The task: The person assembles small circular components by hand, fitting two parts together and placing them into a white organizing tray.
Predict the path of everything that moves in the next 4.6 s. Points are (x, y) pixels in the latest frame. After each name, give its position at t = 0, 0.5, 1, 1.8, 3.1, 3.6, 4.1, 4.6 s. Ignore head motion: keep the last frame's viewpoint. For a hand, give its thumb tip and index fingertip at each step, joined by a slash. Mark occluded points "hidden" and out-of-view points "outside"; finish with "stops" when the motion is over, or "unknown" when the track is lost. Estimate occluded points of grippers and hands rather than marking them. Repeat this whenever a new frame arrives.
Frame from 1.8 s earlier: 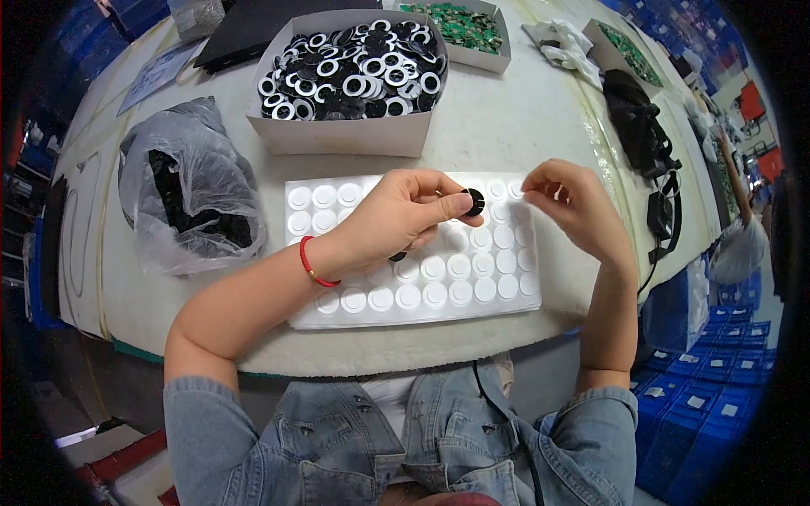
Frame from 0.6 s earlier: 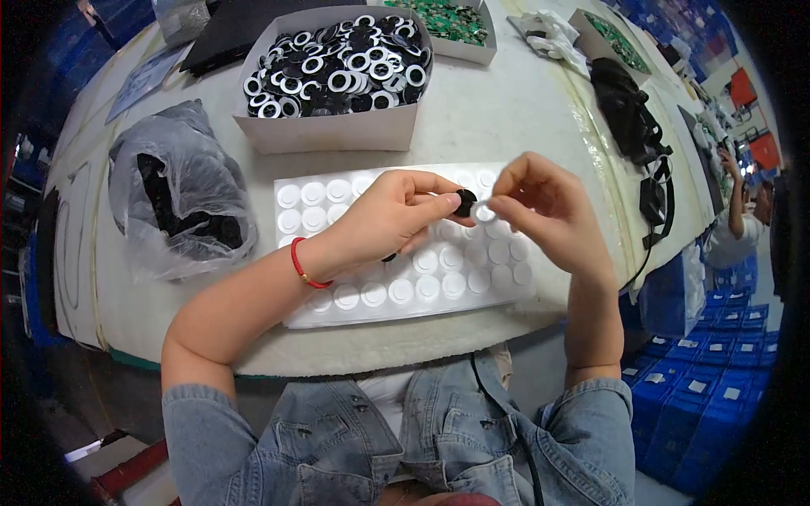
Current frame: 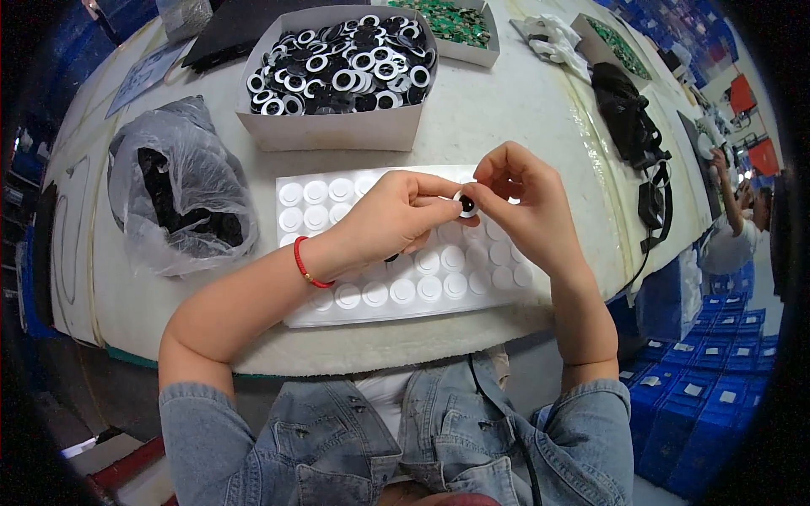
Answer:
black plastic disc: hidden hidden hidden hidden hidden hidden (406, 216) (460, 189)
small bunch of black plastic discs: (392, 257) (399, 254) (390, 224) (385, 224) (402, 235) (401, 214) hidden hidden
left hand: (461, 204)/(478, 205) (458, 204)/(472, 195) (420, 144)/(437, 164) (417, 152)/(437, 168) (434, 157)/(460, 181) (415, 140)/(452, 165) (407, 146)/(449, 172) (464, 193)/(481, 201)
right hand: (472, 186)/(483, 185) (474, 192)/(481, 191) (457, 51)/(477, 46) (581, 190)/(579, 183) (554, 189)/(553, 188) (657, 251)/(688, 220) (425, 243)/(421, 233) (496, 206)/(499, 199)

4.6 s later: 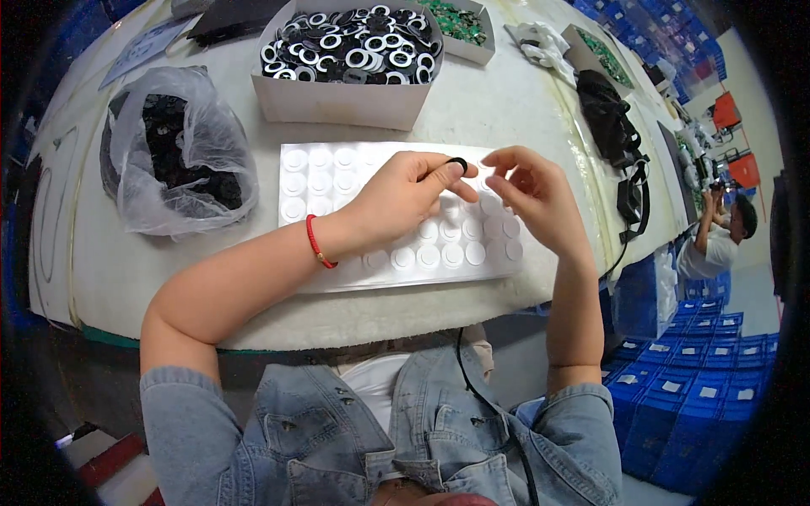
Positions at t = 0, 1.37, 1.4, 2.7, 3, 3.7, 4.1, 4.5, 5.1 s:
black plastic disc: (457, 166) (460, 180) (465, 181) (447, 163) (457, 175) (463, 173) (460, 176) (458, 169) hidden
white adhesive ring: hidden hidden hidden (458, 225) (457, 182) (462, 174) (460, 176) (458, 168) hidden
left hand: (462, 168)/(475, 179) (461, 168)/(473, 185) (464, 169)/(477, 186) (440, 155)/(448, 171) (446, 172)/(452, 193) (456, 177)/(462, 187) (453, 181)/(459, 186) (451, 180)/(459, 180) (398, 90)/(456, 150)
right hand: (489, 183)/(491, 178) (548, 204)/(548, 203) (573, 194)/(568, 196) (460, 221)/(465, 220) (465, 173)/(472, 175) (468, 164)/(476, 163) (472, 164)/(476, 165) (458, 166)/(463, 163) (413, 184)/(418, 170)

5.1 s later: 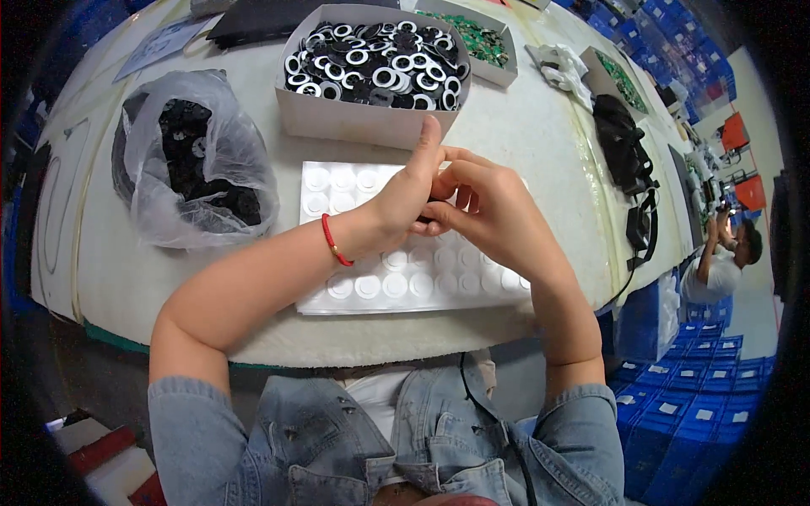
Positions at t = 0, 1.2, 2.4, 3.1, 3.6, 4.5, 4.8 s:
white adhesive ring: hidden hidden (477, 209) (480, 209) (485, 191) hidden hidden
left hand: (425, 114)/(477, 177) (477, 196)/(487, 212) (477, 175)/(474, 221) (485, 207)/(477, 232) (480, 187)/(480, 212) (488, 198)/(503, 191) (482, 204)/(489, 210)
right hand: (435, 211)/(440, 196) (509, 263)/(514, 262) (490, 197)/(494, 205) (491, 194)/(492, 200) (483, 193)/(483, 192) (490, 191)/(487, 189) (530, 241)/(531, 233)

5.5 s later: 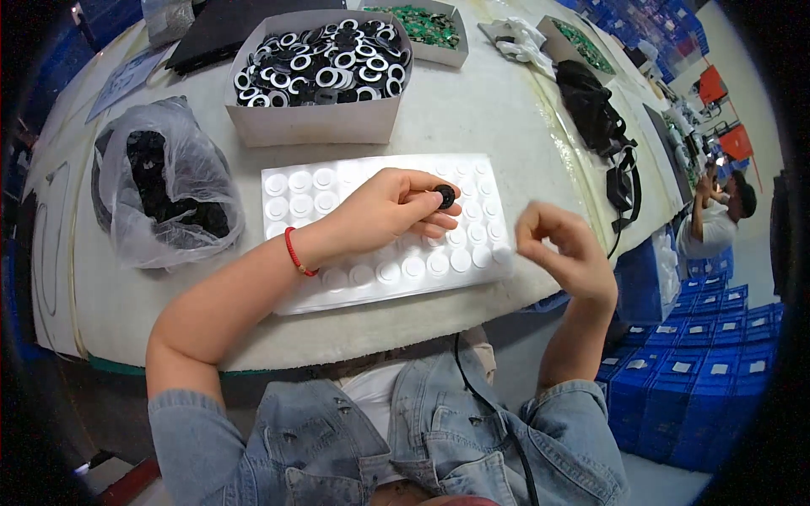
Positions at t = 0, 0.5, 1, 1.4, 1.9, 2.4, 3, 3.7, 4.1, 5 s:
white adhesive ring: (504, 254) (440, 199) (440, 201) (441, 190) hidden hidden hidden hidden hidden hidden
handful of black plastic discs: hidden hidden hidden hidden hidden hidden hidden hidden (121, 195) (180, 214)
left hand: (442, 194)/(457, 196) (430, 188)/(455, 195) (437, 205)/(455, 193) (436, 201)/(451, 180) (433, 197)/(446, 199) (392, 206)/(399, 188) (217, 177)/(198, 162) (116, 146)/(112, 149) (116, 143)/(113, 158) (166, 184)/(160, 175)
right hand: (512, 258)/(517, 255) (449, 184)/(457, 183) (453, 187)/(456, 182) (445, 197)/(446, 186) (419, 57)/(423, 42) (467, 84)/(461, 87) (440, 113)/(440, 113) (438, 124)/(438, 117) (442, 126)/(442, 117) (443, 132)/(442, 127)

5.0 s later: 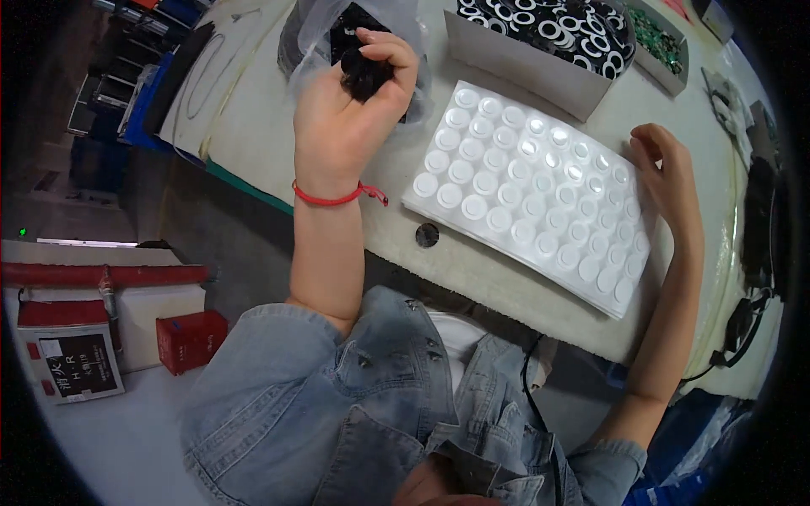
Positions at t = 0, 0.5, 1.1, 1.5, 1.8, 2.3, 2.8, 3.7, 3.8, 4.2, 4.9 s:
handful of black plastic discs: (364, 73) (448, 65) (538, 155) (593, 204) (565, 196) (574, 181) (582, 190) (587, 198) (586, 197) (582, 183) (571, 176)
black plastic disc: (427, 234) (494, 217) (596, 190) (631, 196) (617, 199) (617, 200) (622, 217) (617, 213) (616, 212) hidden hidden
white adhesive ring: hidden hidden hidden hidden (584, 268) (586, 265) (620, 218) (617, 214) (616, 213) hidden hidden
left hand: (362, 44)/(359, 34) (463, 15)/(489, 10) (585, 113)/(590, 152) (632, 195)/(625, 215) (617, 183)/(615, 214) (612, 192)/(608, 216) (619, 204)/(615, 230) (608, 225)/(608, 233) (605, 220)/(605, 228) (611, 202)/(612, 220) (602, 143)/(611, 178)
right hand: (638, 145)/(640, 139) (432, 266)/(432, 240) (603, 208)/(611, 189) (645, 213)/(645, 203) (592, 270)/(595, 263) (597, 271)/(600, 265) (627, 215)/(633, 218) (632, 219)/(634, 213) (627, 221)/(631, 212) (620, 178)/(622, 190) (572, 281)/(582, 255)

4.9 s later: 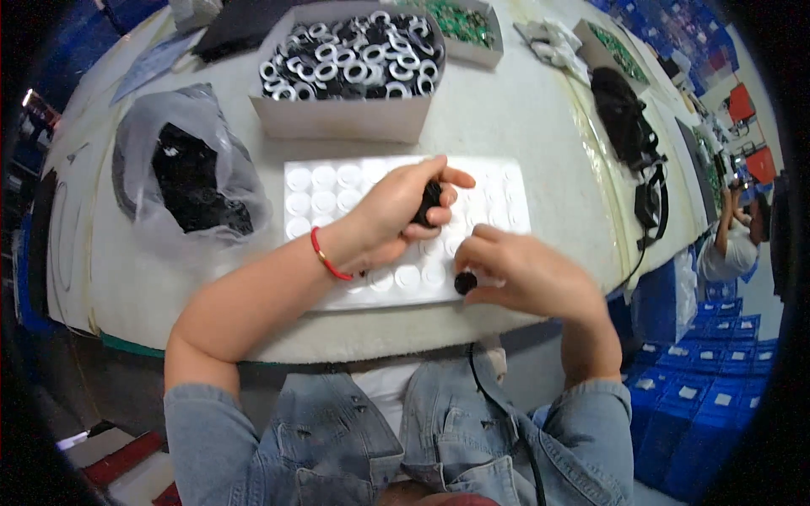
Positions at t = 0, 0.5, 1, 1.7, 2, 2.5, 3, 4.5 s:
handful of black plastic discs: (428, 204) (446, 239) (447, 220) (444, 232) (443, 229) (443, 254) (447, 232) (437, 193)
black plastic disc: (466, 282) (498, 230) (495, 230) (488, 237) (487, 234) (494, 239) (493, 238) hidden
white adhesive ring: hidden hidden hidden (518, 266) (545, 298) (491, 239) (488, 239) hidden
left hand: (444, 160)/(465, 184) (482, 204)/(492, 216) (486, 226)/(482, 232) (482, 232)/(482, 238) (481, 230)/(480, 235) (483, 219)/(493, 231) (485, 238)/(492, 236) (427, 133)/(465, 171)
right hand: (475, 290)/(472, 265) (499, 235)/(502, 225) (520, 228)/(518, 222) (522, 259)/(521, 252) (545, 290)/(550, 280) (503, 229)/(509, 230) (501, 225)/(506, 226) (426, 44)/(435, 30)

